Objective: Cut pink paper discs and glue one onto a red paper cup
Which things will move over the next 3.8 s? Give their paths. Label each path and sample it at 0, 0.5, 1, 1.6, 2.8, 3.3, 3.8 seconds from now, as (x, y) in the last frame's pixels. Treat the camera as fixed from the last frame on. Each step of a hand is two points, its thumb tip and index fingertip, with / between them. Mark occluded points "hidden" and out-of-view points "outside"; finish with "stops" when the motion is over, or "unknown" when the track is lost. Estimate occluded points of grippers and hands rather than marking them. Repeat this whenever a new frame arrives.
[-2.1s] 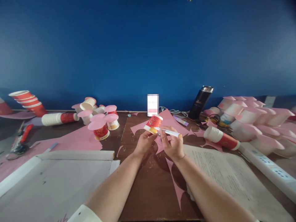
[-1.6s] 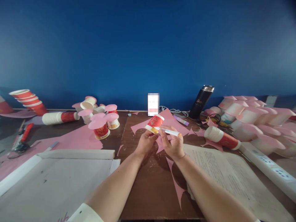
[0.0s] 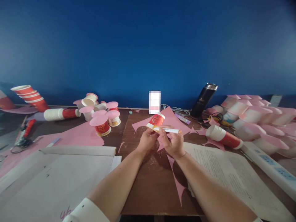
red and yellow paper cup: (156, 121) (156, 122) (155, 121) (155, 121) (164, 122) (157, 126) (154, 126)
white pen with orange end: (170, 130) (171, 130) (173, 129) (172, 129) (175, 123) (170, 127) (175, 129)
left hand: (161, 132)/(160, 131) (161, 132)/(161, 129) (161, 131)/(160, 127) (161, 132)/(160, 126) (168, 134)/(169, 125) (145, 120)/(161, 121) (147, 121)/(155, 120)
right hand: (162, 130)/(159, 128) (162, 130)/(159, 128) (165, 129)/(162, 127) (164, 129)/(161, 128) (173, 119)/(170, 117) (166, 122)/(166, 118) (168, 127)/(166, 119)

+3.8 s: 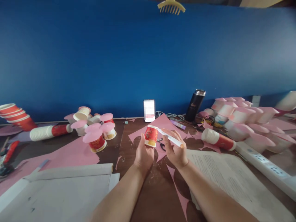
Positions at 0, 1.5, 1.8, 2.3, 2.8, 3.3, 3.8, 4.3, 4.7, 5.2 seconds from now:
left hand: (143, 132)/(151, 130) (149, 134)/(153, 130) (148, 135)/(152, 131) (148, 135)/(152, 132) (148, 135)/(151, 131) (148, 135)/(151, 132) (147, 135)/(151, 131) (147, 135)/(152, 131) (147, 134)/(152, 131) (152, 136)/(153, 132)
right hand: (165, 138)/(162, 129) (163, 136)/(161, 132) (163, 136)/(161, 132) (163, 136)/(161, 132) (163, 136)/(160, 133) (163, 136)/(160, 134) (162, 137)/(159, 134) stops

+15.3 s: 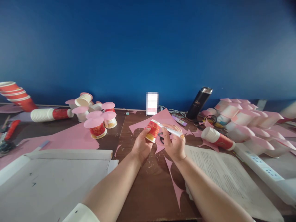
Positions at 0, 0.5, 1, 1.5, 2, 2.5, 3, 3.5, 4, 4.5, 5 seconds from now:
white pen with orange end: (173, 131) (172, 131) (171, 131) (172, 131) (173, 131) (171, 131) (171, 131) (171, 131) (171, 131) (174, 129) (166, 131)
left hand: (150, 128)/(150, 127) (151, 128)/(151, 126) (150, 128)/(150, 127) (150, 128)/(150, 127) (152, 129)/(152, 127) (152, 129)/(153, 127) (152, 129)/(152, 127) (150, 128)/(149, 127) (149, 128)/(148, 126) (147, 126)/(148, 125) (146, 123)/(153, 123)
right hand: (165, 129)/(162, 126) (164, 129)/(162, 126) (163, 130)/(160, 128) (164, 130)/(161, 129) (165, 129)/(161, 127) (163, 129)/(160, 128) (163, 130)/(160, 127) (163, 129)/(161, 127) (163, 129)/(161, 128) (169, 125)/(167, 122) (160, 129)/(159, 122)

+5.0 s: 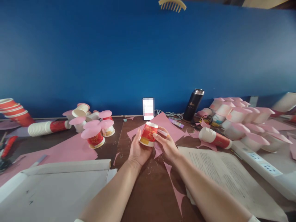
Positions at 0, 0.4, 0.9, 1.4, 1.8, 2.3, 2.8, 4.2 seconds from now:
left hand: (141, 129)/(148, 128) (155, 134)/(156, 130) (147, 133)/(147, 131) (149, 134)/(149, 131) stops
right hand: (155, 134)/(155, 127) (155, 134)/(157, 128) (160, 136)/(158, 128) (160, 134)/(157, 130) (160, 134)/(157, 130) (160, 134)/(157, 130) (159, 135)/(157, 131) (157, 136)/(155, 133)

